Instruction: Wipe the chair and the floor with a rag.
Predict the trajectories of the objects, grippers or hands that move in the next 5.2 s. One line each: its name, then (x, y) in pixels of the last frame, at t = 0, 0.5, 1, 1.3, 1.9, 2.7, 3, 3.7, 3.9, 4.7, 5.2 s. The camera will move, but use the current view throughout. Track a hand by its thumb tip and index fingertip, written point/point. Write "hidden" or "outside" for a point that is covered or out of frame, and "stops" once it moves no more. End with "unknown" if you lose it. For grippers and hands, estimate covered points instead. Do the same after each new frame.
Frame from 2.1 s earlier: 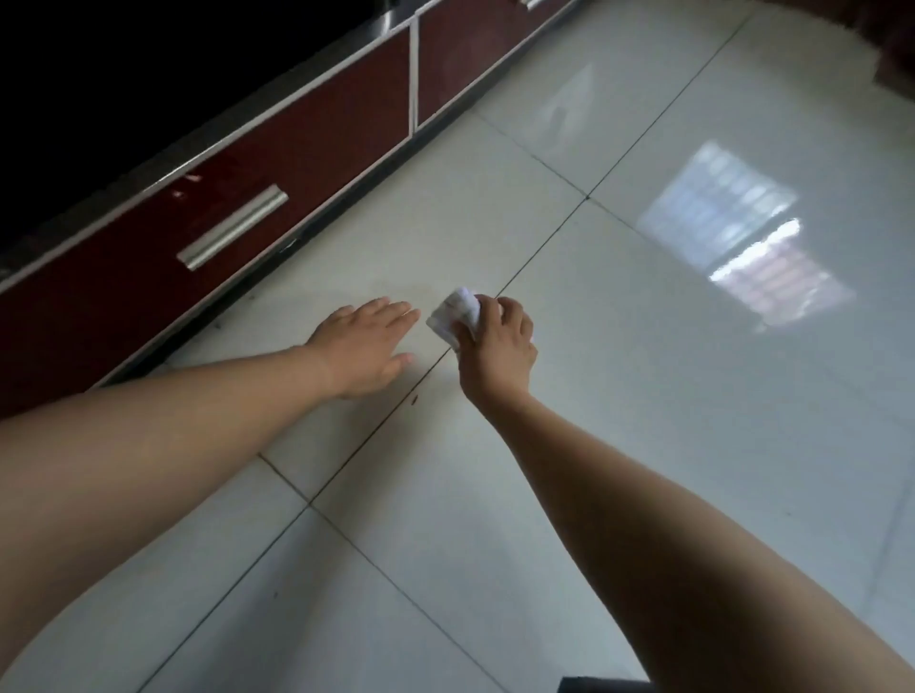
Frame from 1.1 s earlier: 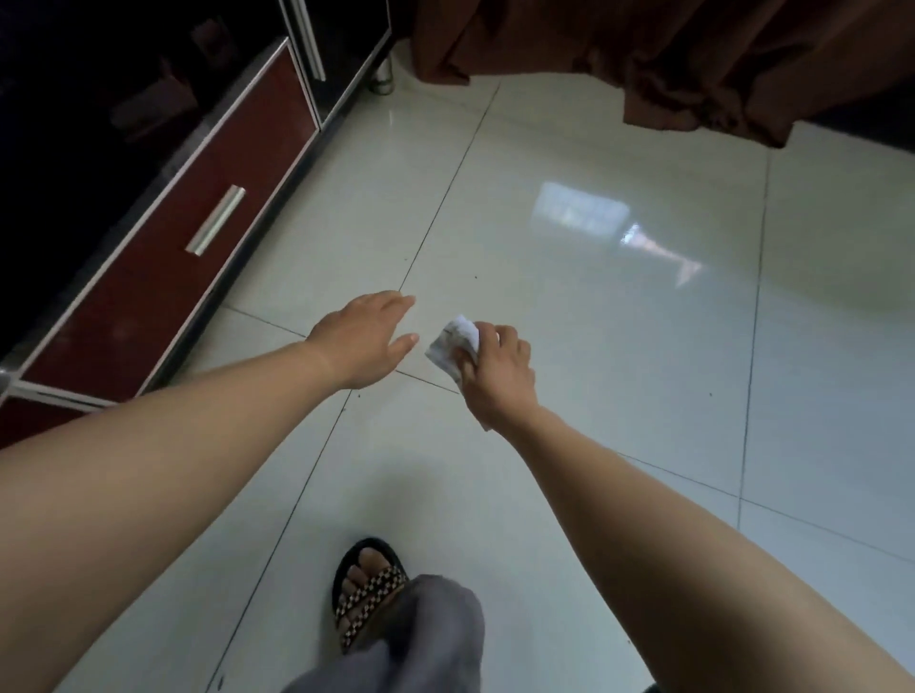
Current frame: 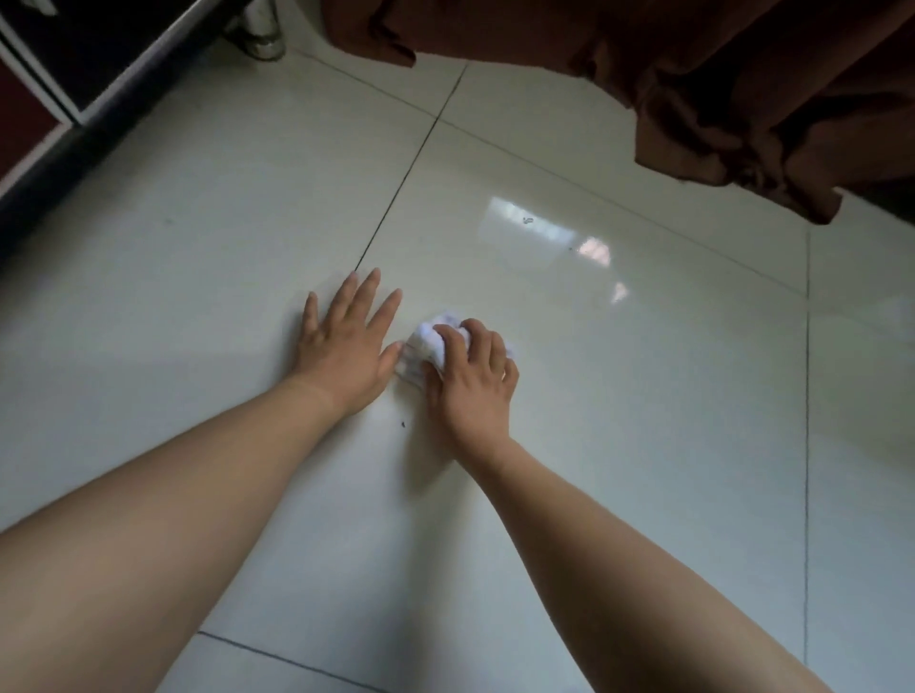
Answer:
white cleaning rag: (435, 346) (457, 307) (453, 245) (371, 267) (269, 295) (264, 418) (369, 373) (477, 217) (384, 263) outside outside
left hand: (400, 334)/(396, 281) (401, 322)/(397, 279) (405, 328)/(400, 277) (314, 350)/(301, 290) (184, 441)/(141, 384) (190, 443)/(141, 383) (274, 429)/(266, 361) (399, 332)/(375, 279) (389, 338)/(366, 283) outside outside
right hand: (433, 366)/(441, 336) (458, 337)/(464, 295) (455, 260)/(460, 232) (366, 284)/(376, 258) (254, 311)/(276, 278) (263, 445)/(264, 407) (367, 390)/(374, 353) (475, 228)/(487, 206) (388, 281)/(389, 252) outside outside

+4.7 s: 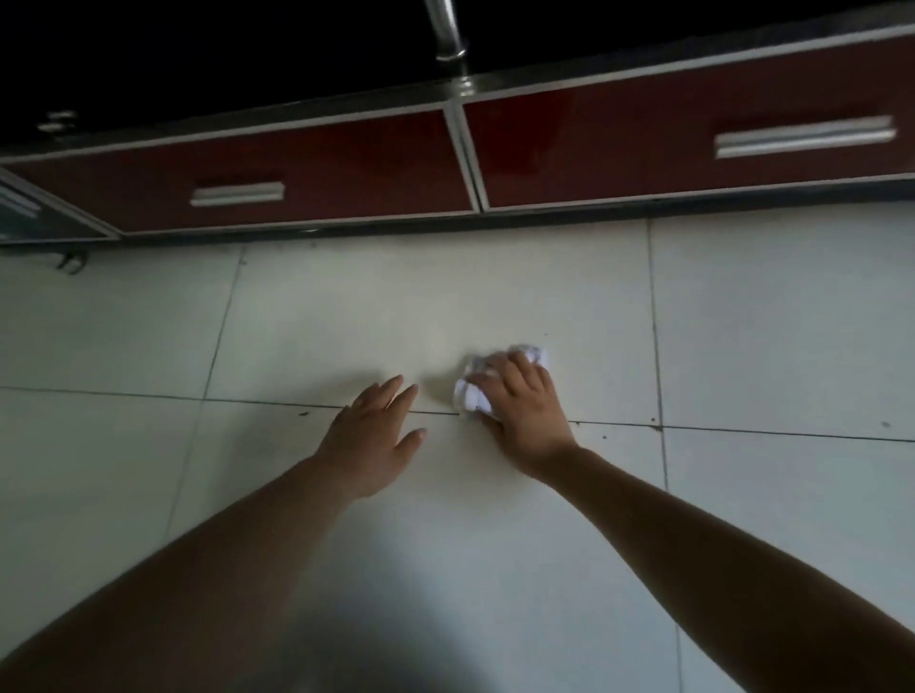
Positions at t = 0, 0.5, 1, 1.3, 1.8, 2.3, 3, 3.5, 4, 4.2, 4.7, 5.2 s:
white cleaning rag: (483, 384) (347, 423) (292, 390) (201, 433) (143, 415) (135, 411) hidden hidden hidden hidden hidden hidden
left hand: (425, 425)/(413, 379) (267, 481)/(274, 424) (147, 482)/(161, 433) (125, 492)/(141, 449) (81, 507)/(95, 461) (56, 522)/(83, 476) unknown
right hand: (479, 402)/(481, 376) (332, 454)/(345, 422) (281, 401)/(302, 378) (189, 466)/(198, 427) (131, 437)/(143, 410) (123, 433)/(134, 405) unknown

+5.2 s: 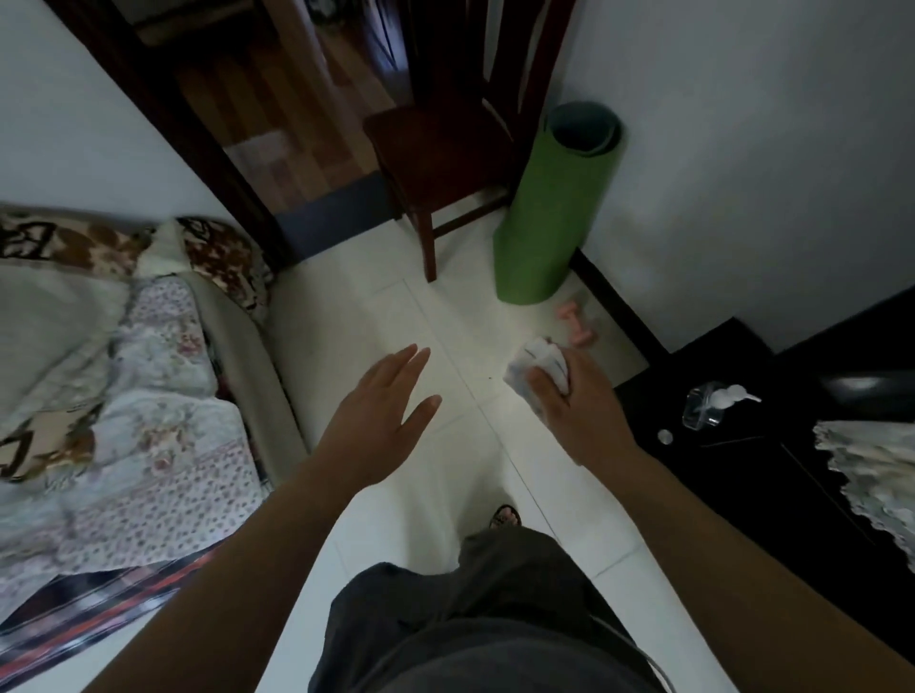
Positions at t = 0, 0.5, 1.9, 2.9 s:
white cleaning rag: (538, 370) (499, 292) (390, 1) outside
left hand: (440, 394)/(422, 350) (429, 285)/(414, 252) outside outside
right hand: (526, 363)/(540, 378) (495, 277)/(499, 289) outside/(393, 3) outside

